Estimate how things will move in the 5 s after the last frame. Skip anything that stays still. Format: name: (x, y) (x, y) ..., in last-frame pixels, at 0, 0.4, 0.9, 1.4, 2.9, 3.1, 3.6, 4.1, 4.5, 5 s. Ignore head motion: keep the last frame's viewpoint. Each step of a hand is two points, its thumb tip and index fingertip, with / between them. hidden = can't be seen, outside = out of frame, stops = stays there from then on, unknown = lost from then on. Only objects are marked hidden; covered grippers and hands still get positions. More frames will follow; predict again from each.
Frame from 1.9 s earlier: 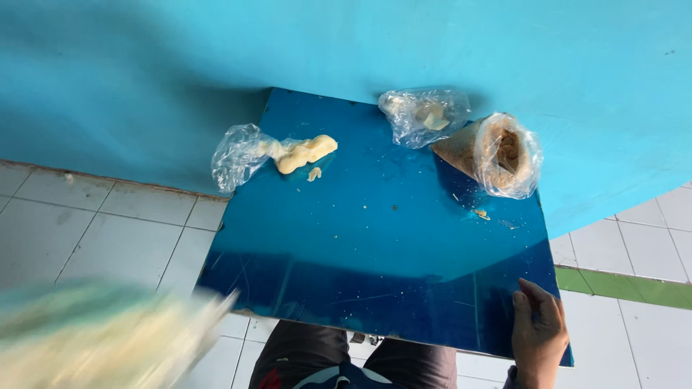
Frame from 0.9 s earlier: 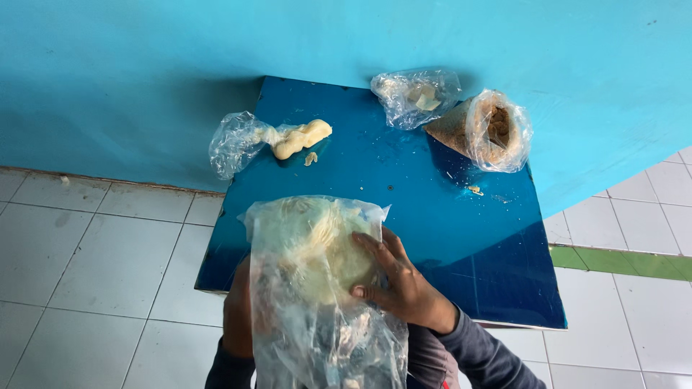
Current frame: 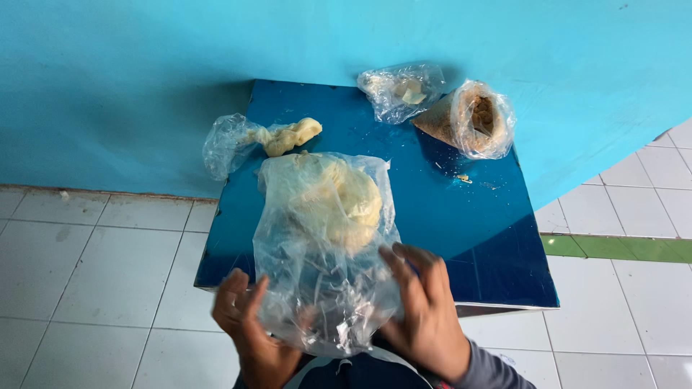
large clear plastic bag of pastry wrappers: (327, 238) (333, 236) (348, 220) (428, 207) (436, 212) (436, 212) (436, 212) (425, 198) (416, 152) (309, 46)
teal cutting board: hidden hidden outside outside (213, 339) (261, 312) (266, 273) (252, 284) (281, 272) (314, 254)
kitchen knife: hidden hidden hidden hidden (131, 371) (194, 315) (210, 268) (194, 276) (219, 262) (244, 240)
left hand: (305, 312)/(269, 286) (308, 284)/(308, 275) (282, 232)/(287, 229) (369, 225)/(370, 202) (98, 371)/(115, 358) (136, 350)/(155, 336) (169, 302)/(149, 300) (148, 302)/(130, 298) (188, 294)/(156, 286) (232, 284)/(198, 263)
right hand: (384, 318)/(385, 265) (411, 256)/(403, 242) (409, 236)/(395, 232) (487, 229)/(511, 203) (322, 306)/(318, 278) (360, 294)/(352, 270) (429, 297)/(451, 243) (448, 226)/(430, 192) (458, 104)/(454, 92) (310, 20)/(297, 1)

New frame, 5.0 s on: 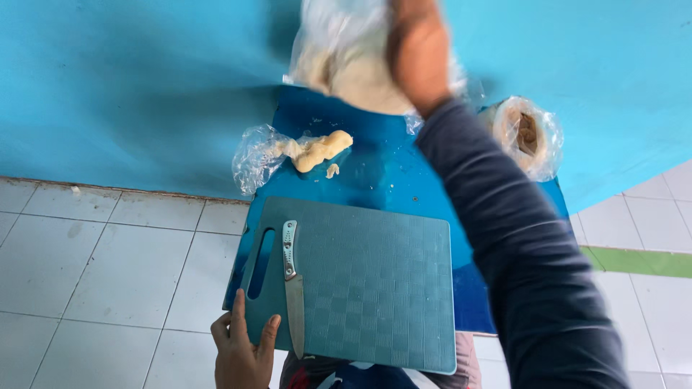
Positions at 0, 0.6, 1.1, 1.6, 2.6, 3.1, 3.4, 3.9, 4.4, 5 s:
large clear plastic bag of pastry wrappers: (351, 59) (331, 116) (342, 116) (342, 116) (342, 116) (342, 116) (342, 116) (344, 111) (338, 106) (341, 101)
teal cutting board: (351, 283) (352, 277) (378, 253) (412, 243) stops
kitchen knife: (293, 281) (291, 271) (328, 255) (370, 242) (426, 234) (564, 232) (537, 206) stops
left hand: (271, 319)/(234, 294) (287, 312)/(262, 283) (336, 308)/(301, 267) (379, 295)/(349, 246) (390, 195)/(383, 171) (374, 192)/(369, 169) (361, 157)/(355, 138) (354, 153)/(348, 138) (342, 138)/(325, 120) (339, 143)/(323, 125)
right hand: (376, 44)/(366, 24) (340, 123)/(331, 112) (374, 168)/(366, 113) (459, 314)/(467, 258) (451, 251)/(448, 233) (569, 261)/(577, 242) (526, 228)/(529, 201) (371, 122)/(357, 101) (337, 84)/(323, 64) (307, 80)/(298, 67)

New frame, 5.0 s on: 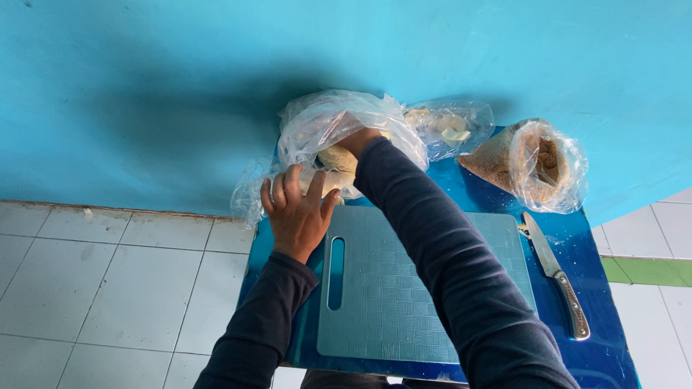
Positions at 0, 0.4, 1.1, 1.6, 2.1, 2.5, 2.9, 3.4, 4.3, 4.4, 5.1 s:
large clear plastic bag of pastry wrappers: (341, 135) (348, 137) (346, 138) (350, 138) (356, 158) (350, 142) (353, 160) (353, 164) (341, 134) (341, 139) (337, 132)
stack of round pastry wrappers: hidden hidden (395, 225) (422, 284) stops
left hand: (336, 190)/(318, 171) (337, 191)/(318, 167) (327, 186)/(320, 173) (327, 184)/(316, 167) (332, 198)/(294, 167) (310, 194)/(322, 180) (325, 192)/(307, 209) (316, 200)/(315, 183) (276, 139)/(277, 130) (284, 151)/(282, 136) (279, 159)/(275, 146)
right hand: (298, 128)/(288, 113) (329, 144)/(314, 119) (423, 208)/(428, 189) (430, 329)/(424, 293) (429, 178)/(444, 137) (404, 201)/(389, 185) (402, 166)/(425, 161) (392, 175)/(384, 171) (388, 152)/(384, 146) (387, 165)/(390, 161) (390, 171)/(383, 151)

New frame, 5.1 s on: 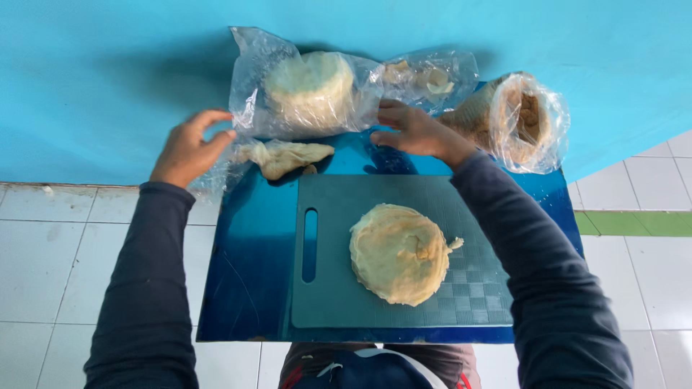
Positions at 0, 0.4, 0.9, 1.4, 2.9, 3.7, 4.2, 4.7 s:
stack of round pastry wrappers: (399, 254) (399, 254) (413, 262) (423, 278) (416, 273) (401, 265) (401, 272) (397, 276)
left hand: (236, 125)/(230, 110) (335, 236)/(319, 203) (404, 267)/(384, 233) (425, 282)/(411, 250) (387, 287)/(397, 260) (382, 307)/(381, 293) (406, 325)/(398, 311) (415, 337)/(393, 312)
right hand: (363, 135)/(355, 112) (489, 256)/(488, 223) (497, 314)/(507, 289) (503, 319)/(524, 281) (431, 331)/(433, 305) (414, 344)/(429, 315) (419, 333)/(429, 317) (420, 326)/(418, 323)

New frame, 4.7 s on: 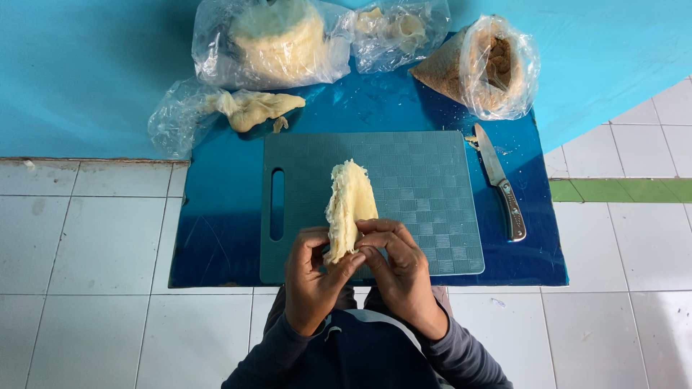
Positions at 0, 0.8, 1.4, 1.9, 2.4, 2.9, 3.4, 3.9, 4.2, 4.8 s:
stack of round pastry wrappers: (349, 210) (358, 215) (344, 219) (342, 231) (341, 242) (344, 250) (299, 247) (286, 243) (278, 245) (302, 271)
single thin pastry wrapper: hidden hidden (362, 235) (359, 233) (366, 247) (376, 242) (359, 234) (366, 221) (360, 224) (364, 305)
left hand: (357, 258)/(337, 236) (363, 260)/(344, 238) (346, 256)/(330, 238) (329, 275)/(310, 240) (324, 253)/(315, 236) (328, 264)/(319, 249) (272, 260)/(267, 244) (253, 258)/(247, 246) (251, 274)/(239, 255) (255, 277)/(249, 251)
right hand: (363, 250)/(361, 246) (373, 255)/(368, 251) (380, 236)/(372, 229) (360, 248)/(361, 243) (379, 251)/(375, 245) (366, 248)/(374, 236) (376, 208)/(375, 203) (396, 190)/(392, 191) (405, 197)/(402, 201) (403, 259)/(388, 226)

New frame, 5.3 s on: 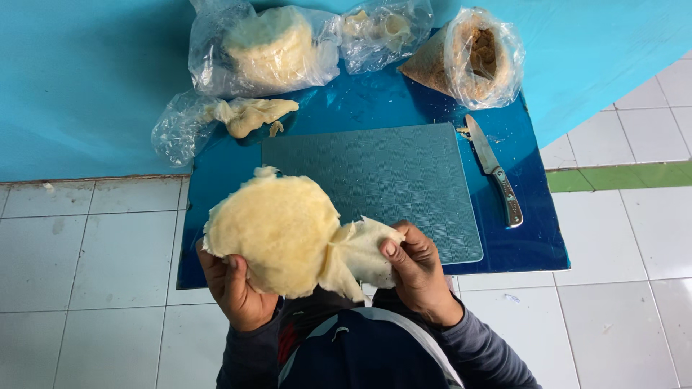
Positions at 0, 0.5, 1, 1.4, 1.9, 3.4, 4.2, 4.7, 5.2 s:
stack of round pastry wrappers: (272, 233) (250, 228) (226, 229) (214, 228) (233, 222) (275, 228) (277, 222) (279, 228) (296, 226)
single thin pastry wrapper: (362, 255) (362, 237) (369, 240) (383, 235) (441, 107) (376, 181) stops
left hand: (235, 258)/(221, 234) (218, 266)/(197, 244) (206, 272)/(177, 256) (189, 266)/(168, 248) (204, 251)/(192, 234) (249, 244)/(250, 230) (289, 272)/(260, 219) (274, 249)/(254, 225) (291, 256)/(277, 240)
right hand: (388, 246)/(387, 248) (396, 243)/(390, 239) (414, 237)/(410, 230) (424, 211)/(413, 207) (441, 125)/(437, 125) (301, 268)/(294, 245) (296, 237)/(295, 226) (316, 223)/(316, 210) (297, 261)/(297, 230)

